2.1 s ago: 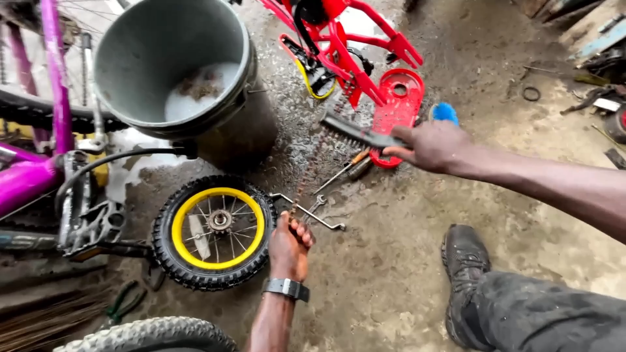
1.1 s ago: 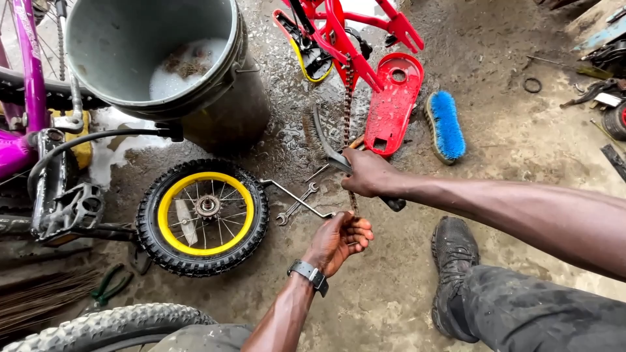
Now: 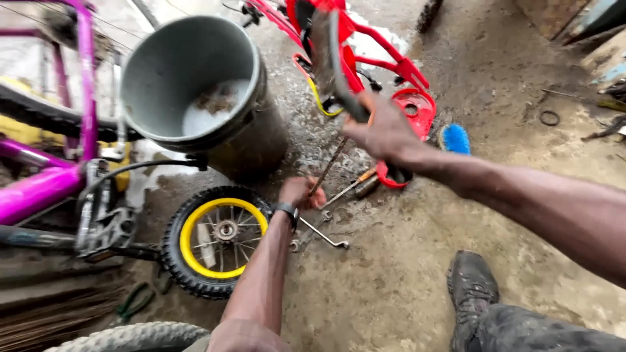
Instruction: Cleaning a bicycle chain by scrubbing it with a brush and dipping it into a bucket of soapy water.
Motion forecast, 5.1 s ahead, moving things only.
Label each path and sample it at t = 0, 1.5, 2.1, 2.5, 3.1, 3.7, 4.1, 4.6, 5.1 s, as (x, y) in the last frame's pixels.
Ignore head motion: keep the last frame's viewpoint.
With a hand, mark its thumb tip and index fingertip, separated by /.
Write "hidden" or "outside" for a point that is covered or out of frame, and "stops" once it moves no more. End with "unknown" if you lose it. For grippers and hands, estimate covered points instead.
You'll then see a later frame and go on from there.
black-handled wire brush: (354, 103) (348, 190) (343, 186) (317, 208) (320, 181) (309, 185) (345, 147) (362, 160) (344, 197)
rusty bicycle chain: (337, 152) (311, 168) (314, 157) (304, 160) (303, 152) (306, 162) (304, 172) (306, 161) (318, 169)
left hand: (310, 182)/(318, 190) (274, 215)/(275, 226) (269, 212)/(271, 223) (263, 206)/(264, 219) (263, 205)/(265, 218) (264, 211)/(263, 224) (273, 209)/(272, 222) (265, 219)/(267, 230) (276, 225)/(277, 238)
right hand: (343, 127)/(352, 125) (380, 166)/(341, 151) (346, 200)/(364, 187) (338, 214)/(351, 199) (322, 203)/(343, 201) (327, 207)/(325, 193) (337, 173)/(356, 170) (358, 168)/(363, 180) (330, 185)/(333, 176)

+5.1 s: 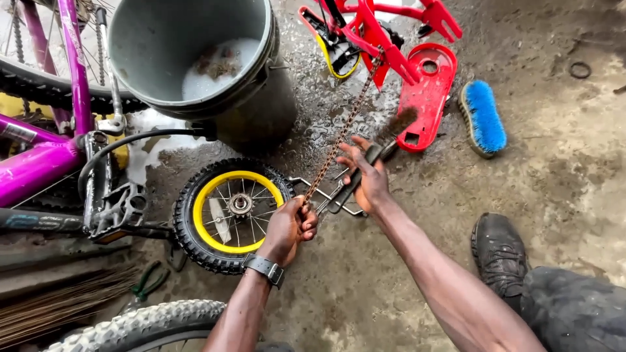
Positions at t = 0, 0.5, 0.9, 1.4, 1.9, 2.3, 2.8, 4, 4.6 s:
black-handled wire brush: (370, 162) (368, 150) (370, 150) (398, 150) (342, 151) (376, 130) (348, 154) (341, 132) (361, 128)
rusty bicycle chain: (342, 132) (357, 128) (365, 116) (345, 114) (345, 108) (333, 125) (343, 110) hidden (326, 122)
left hand: (300, 195)/(302, 209) (317, 200)/(325, 201) (354, 188)/(344, 176) (301, 163)/(305, 161) (302, 165)/(309, 172) (293, 164)/(306, 179) (297, 162)/(312, 176) (289, 144)/(294, 151) (300, 149)/(306, 161)
right hand: (355, 150)/(355, 140) (347, 143)/(350, 144) (343, 138)/(352, 141) (389, 164)/(391, 149) (370, 154)/(363, 133) (387, 154)/(378, 119) (360, 176)/(365, 151) (343, 160)/(349, 140) (358, 165)/(379, 156)

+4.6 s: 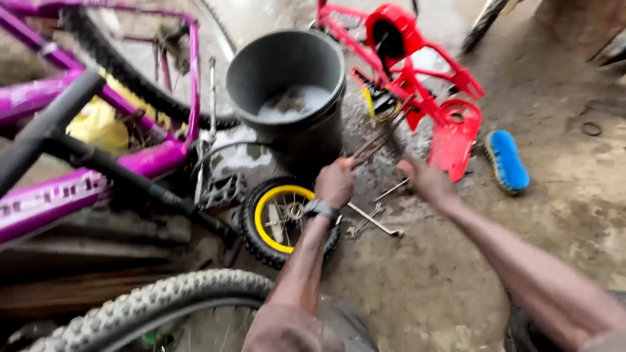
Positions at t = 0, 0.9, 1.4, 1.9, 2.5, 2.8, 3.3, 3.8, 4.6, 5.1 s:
black-handled wire brush: (399, 150) (393, 167) (394, 151) (385, 164) (397, 130) (407, 125) (377, 182) (417, 183) (406, 173) (406, 180)
rusty bicycle chain: (374, 140) (390, 136) (379, 136) (381, 131) (373, 135) (374, 137) (383, 136) (380, 144) (393, 149) (399, 155)
left hand: (352, 159)/(353, 172) (387, 180)/(365, 174) (346, 161)/(352, 183) (346, 166)/(356, 186) (351, 166)/(360, 190) (356, 167)/(362, 191) (350, 172)/(357, 195) (339, 182)/(346, 197) (356, 192)/(361, 209) (381, 212)/(381, 215)
right hand: (396, 179)/(413, 174) (387, 179)/(394, 164) (390, 176)/(396, 163) (393, 177)/(402, 167) (395, 153)/(404, 150) (406, 145)/(416, 139) (385, 188)/(394, 183) (417, 175)/(400, 184) (390, 162)/(394, 159) (394, 163)/(392, 161)

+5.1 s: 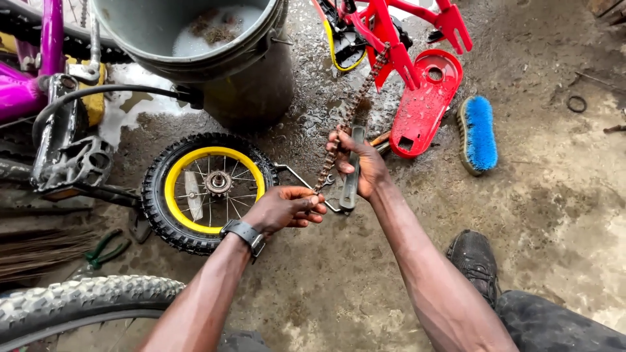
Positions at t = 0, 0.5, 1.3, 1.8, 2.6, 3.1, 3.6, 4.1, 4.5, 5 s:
black-handled wire brush: (355, 156) (394, 180) (414, 129) (389, 183) (362, 166) (362, 120) (325, 102) (364, 112) (361, 116) (339, 121)
rusty bicycle chain: (347, 122) (357, 136) (354, 135) (349, 125) (327, 128) (301, 123) (315, 100) (312, 123) (314, 127) (302, 117)
left hand: (317, 200)/(319, 201) (367, 228)/(356, 221) (361, 210)/(352, 218) (347, 204)/(334, 214) (313, 206)/(310, 217) (265, 176)/(265, 159) (281, 136)/(279, 142) (274, 179)/(271, 174) (273, 183)/(274, 198) (265, 178)/(264, 198)
right hand: (341, 134)/(339, 129) (381, 162)/(382, 176) (402, 151)/(416, 136) (415, 179)/(389, 158) (383, 160)/(402, 173) (357, 136)/(355, 122) (327, 124)/(321, 110) (359, 132)/(364, 107) (369, 143)/(372, 126) (340, 146)/(357, 126)

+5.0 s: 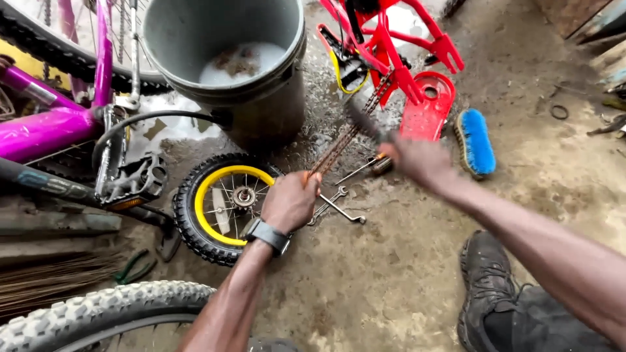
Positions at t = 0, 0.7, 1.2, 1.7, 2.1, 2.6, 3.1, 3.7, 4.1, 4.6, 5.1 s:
black-handled wire brush: (377, 134) (375, 124) (349, 183) (382, 116) (415, 142) (402, 188) (372, 173) (393, 171) (390, 145) (391, 155) (355, 123)
rusty bicycle chain: (350, 129) (350, 125) (367, 124) (354, 133) (354, 134) (357, 137) (366, 139) (392, 142) (379, 116) (343, 103) (329, 124)
left hand: (319, 181)/(315, 200) (316, 183)/(312, 205) (318, 181)/(310, 202) (324, 179)/(313, 200) (316, 188)/(306, 207) (317, 191)/(311, 199) (346, 199)/(340, 196) (380, 191)/(368, 192) (342, 161)/(333, 174) (299, 129)/(306, 126) (296, 158)/(298, 160)
right hand: (378, 156)/(392, 138) (369, 145)/(382, 141) (360, 193)/(375, 186) (375, 147)/(391, 145) (407, 135)/(403, 153) (415, 167)/(382, 177) (354, 163)/(363, 159) (376, 156)/(381, 157) (380, 119)/(384, 128) (382, 145)/(376, 150) (366, 143)/(374, 131)

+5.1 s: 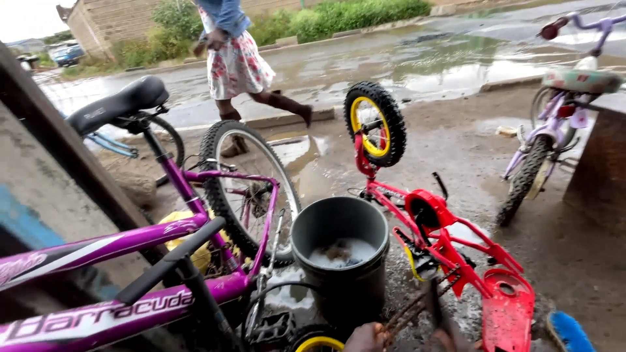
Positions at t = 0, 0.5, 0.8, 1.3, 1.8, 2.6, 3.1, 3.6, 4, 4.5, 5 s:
black-handled wire brush: (435, 311) (416, 351) (411, 350) (474, 308) (429, 314) (429, 338) (440, 324) (425, 349) (443, 335) (445, 340) (439, 343)
rusty bicycle chain: (411, 309) (425, 302) (426, 296) (427, 302) (436, 307) (434, 301) (431, 305) (438, 299) (434, 306) (439, 308) (442, 308)
left hand: (381, 338)/(382, 341) (382, 332)/(388, 350) (386, 328)/(392, 347) (392, 331)/outside (397, 336)/outside (395, 341)/outside (393, 338)/outside (398, 337)/outside (403, 345)/(392, 348) (404, 351)/outside (406, 343)/(395, 346)
right hand: (449, 333)/(456, 322) outside/(425, 342) outside/(428, 345) (462, 332)/(480, 339) (440, 330)/(448, 315) outside/(446, 346) (448, 348)/(452, 335) outside/(442, 349) outside/(458, 340) outside/(466, 350) outside/(461, 345)

